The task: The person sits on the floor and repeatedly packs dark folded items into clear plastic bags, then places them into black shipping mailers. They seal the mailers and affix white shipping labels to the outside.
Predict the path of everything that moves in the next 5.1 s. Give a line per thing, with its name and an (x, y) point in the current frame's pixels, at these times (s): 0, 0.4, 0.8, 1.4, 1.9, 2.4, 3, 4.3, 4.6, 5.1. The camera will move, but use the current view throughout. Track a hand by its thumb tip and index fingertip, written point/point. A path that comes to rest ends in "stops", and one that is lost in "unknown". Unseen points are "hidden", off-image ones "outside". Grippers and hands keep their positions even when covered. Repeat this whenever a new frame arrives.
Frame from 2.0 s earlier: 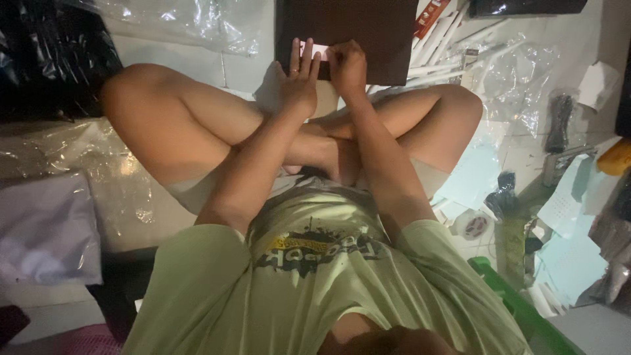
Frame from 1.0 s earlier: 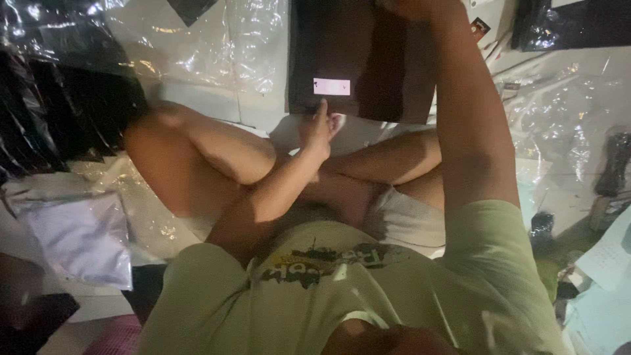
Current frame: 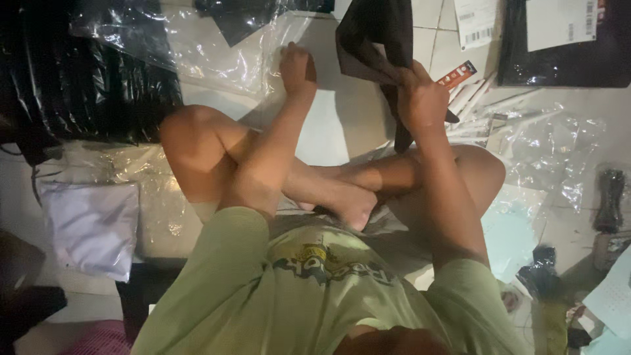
dark brown folded garment: (378, 49) (380, 49) (330, 77) (346, 66) (354, 81) (354, 84) (347, 74) (352, 66) (350, 65) (357, 54)
clear plastic bag: (187, 44) (194, 41) (263, 26) (302, 55) (343, 62) (349, 74) (342, 66) (339, 62) (333, 54) (334, 38)
left hand: (304, 60)/(304, 58) (297, 38)/(295, 34) (291, 46)/(291, 45) (374, 94)/(379, 91) (337, 123)/(320, 108) (335, 120)/(324, 118) (342, 104)/(322, 85) (289, 40)/(273, 35) (295, 37)/(272, 9) (299, 44)/(272, 3)
right hand: (405, 84)/(400, 72) (408, 88)/(403, 72) (372, 104)/(366, 98) (367, 93)/(374, 87) (365, 107)/(385, 75) (390, 110)/(401, 107) (350, 134)/(357, 119) (332, 108)/(323, 86) (317, 47)/(318, 20) (303, 11)/outside

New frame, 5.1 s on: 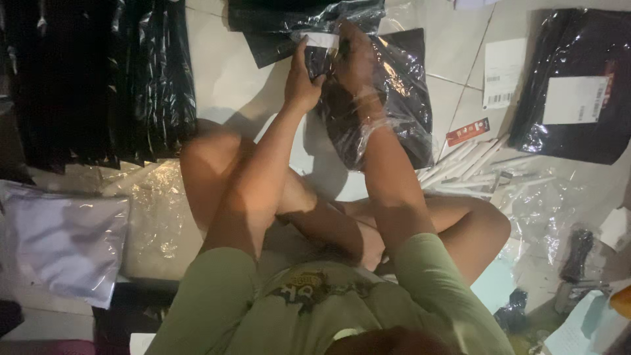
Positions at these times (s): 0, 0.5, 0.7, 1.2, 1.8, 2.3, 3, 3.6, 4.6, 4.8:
dark brown folded garment: (380, 97) (373, 105) (370, 109) (360, 113) (374, 102) (392, 98) (377, 113) (379, 109) hidden hidden
small pink tag: (321, 40) (330, 58) (336, 57) (328, 58) hidden hidden hidden hidden hidden hidden
clear plastic bag: (375, 89) (370, 97) (367, 109) (355, 113) (361, 101) (392, 98) (376, 114) (377, 115) (412, 98) (424, 92)
left hand: (323, 79)/(303, 38) (317, 74)/(302, 43) (318, 73)/(301, 43) (335, 123)/(321, 119) (318, 134)/(313, 130) (341, 130)/(335, 123) (316, 117)/(315, 120) (326, 126)/(331, 127) unknown
right hand: (334, 50)/(342, 27) (348, 71)/(348, 52) (353, 122)/(353, 96) (365, 176)/(371, 172) (352, 114)/(356, 105) (435, 116)/(435, 115) (410, 149)/(413, 148) (428, 154)/(415, 163) unknown

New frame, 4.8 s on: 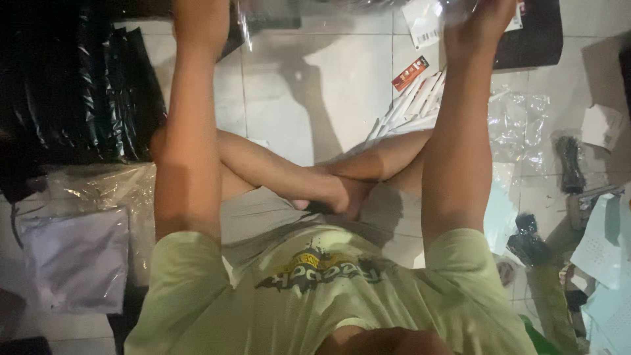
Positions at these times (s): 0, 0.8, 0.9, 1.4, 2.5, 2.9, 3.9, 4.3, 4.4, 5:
dark brown folded garment: hidden (310, 71) (314, 71) (312, 66) (315, 56) (313, 51) (317, 55) (312, 52) (314, 47) (310, 47)
clear plastic bag: (340, 8) (310, 77) (313, 77) (311, 70) (315, 62) (313, 57) (317, 55) (312, 52) (314, 47) (310, 47)
left hand: outside (264, 111)/(273, 103) (264, 110)/(269, 104) (257, 87)/(256, 91) (348, 74)/(340, 79) (346, 71)/(341, 73) (306, 112)/(292, 77) (272, 79)/(265, 89) (282, 66)/(283, 72) (342, 86)/(341, 87)
right hand: outside (368, 119)/(365, 107) (368, 118)/(364, 106) (372, 83)/(373, 93) (371, 73)/(369, 73) (372, 70)/(371, 74) (327, 109)/(360, 63) (327, 101)/(332, 83) (324, 102)/(330, 85) (304, 119)/(311, 122)

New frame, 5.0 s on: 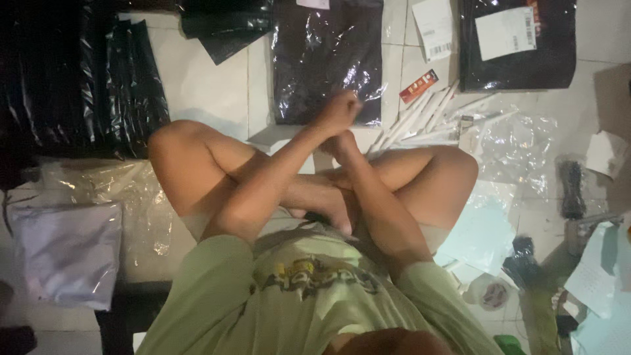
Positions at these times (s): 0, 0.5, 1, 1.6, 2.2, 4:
dark brown folded garment: (328, 61) (333, 55) (336, 48) (324, 51) (323, 48) (341, 54)
small pink tag: (313, 3) outside outside outside (301, 21) (315, 29)
clear plastic bag: (328, 61) (333, 55) (336, 48) (324, 51) (323, 48) (341, 54)
left hand: (357, 101)/(355, 102) (329, 44)/(322, 10) (332, 42)/(326, 7) (288, 93)/(262, 85) (341, 120)/(337, 100) unknown
right hand: (316, 130)/(323, 133) (333, 48)/(344, 17) (335, 46)/(345, 16) (364, 84)/(387, 73) (318, 82)/(334, 54) (366, 96)/(359, 78)

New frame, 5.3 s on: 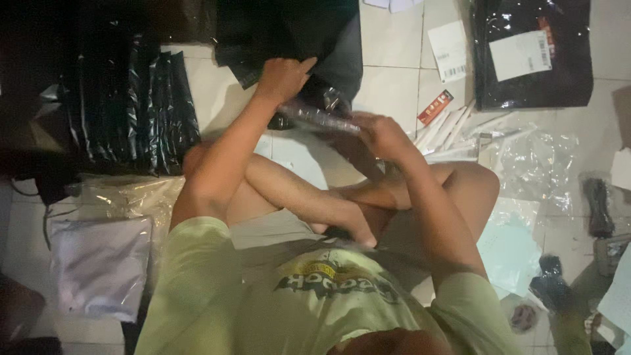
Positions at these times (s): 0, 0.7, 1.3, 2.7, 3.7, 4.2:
dark brown folded garment: (330, 123) (353, 152) (359, 166) (340, 164) (368, 170) (351, 169)
clear plastic bag: (330, 123) (353, 152) (359, 166) (340, 164) (368, 170) (351, 169)
black shipping mailer: (311, 49) (338, 109) (375, 105) (359, 128) (345, 120) (346, 121)
left hand: (309, 76)/(313, 59) (383, 123)/(393, 106) (335, 164)/(335, 161) (336, 187)/(329, 166) (347, 196)/(332, 173) (339, 184)/(329, 176)
right hand: (362, 135)/(351, 121) (369, 137)/(372, 132) (365, 132)/(373, 116) (347, 170)/(361, 162) (345, 159)/(347, 160) (366, 164)/(372, 162)

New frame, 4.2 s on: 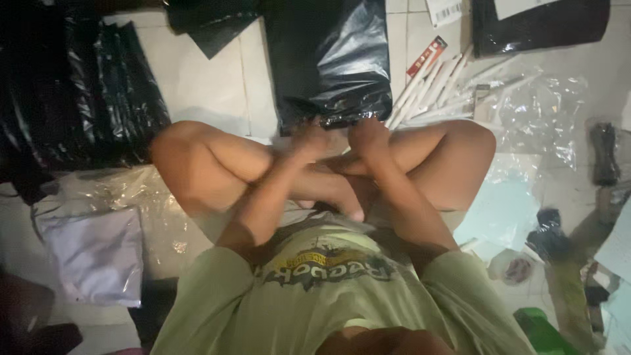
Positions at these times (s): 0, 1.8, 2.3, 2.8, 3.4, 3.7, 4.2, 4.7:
black shipping mailer: (330, 59) (354, 3) (337, 51) (340, 58) (340, 59) (337, 59) (353, 55) (351, 41)
left hand: (332, 133)/(321, 126) outside (285, 81)/(283, 84) (286, 89)/(282, 92) (283, 90)/(280, 92) (278, 89)/(275, 89) (290, 84)/(296, 76) (287, 76)/(292, 66)
right hand: (360, 110)/(367, 107) outside (396, 62)/(404, 65) (288, 98)/(291, 89) (338, 113)/(337, 108) (528, 112)/(532, 107) (423, 81)/(422, 76) (412, 70)/(413, 66)

